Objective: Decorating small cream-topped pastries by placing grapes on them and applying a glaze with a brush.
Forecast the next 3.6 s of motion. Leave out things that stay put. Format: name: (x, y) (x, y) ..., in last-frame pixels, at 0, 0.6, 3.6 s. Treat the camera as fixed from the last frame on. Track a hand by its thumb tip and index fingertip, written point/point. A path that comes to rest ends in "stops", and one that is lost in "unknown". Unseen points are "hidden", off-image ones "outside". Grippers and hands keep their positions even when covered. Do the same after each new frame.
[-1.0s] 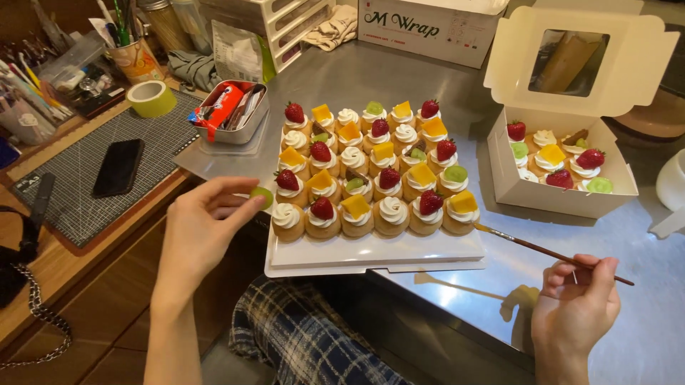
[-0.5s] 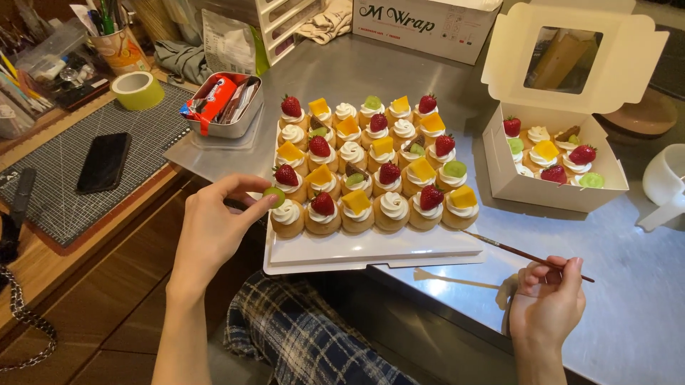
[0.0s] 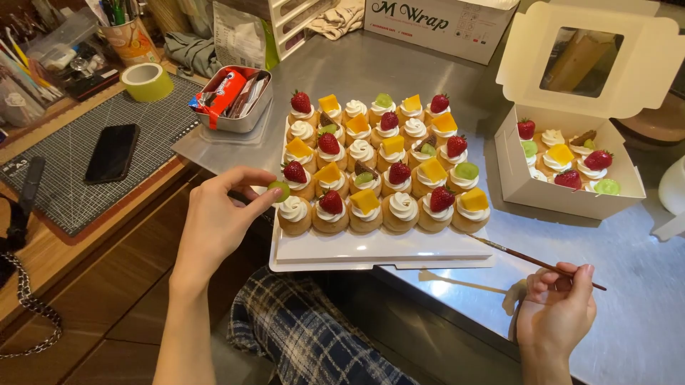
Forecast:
thin brown-handled brush: (535, 261) (533, 261) (522, 257)
left hand: (281, 192)/(278, 186) (289, 197)/(290, 192) (148, 359)/(175, 323)

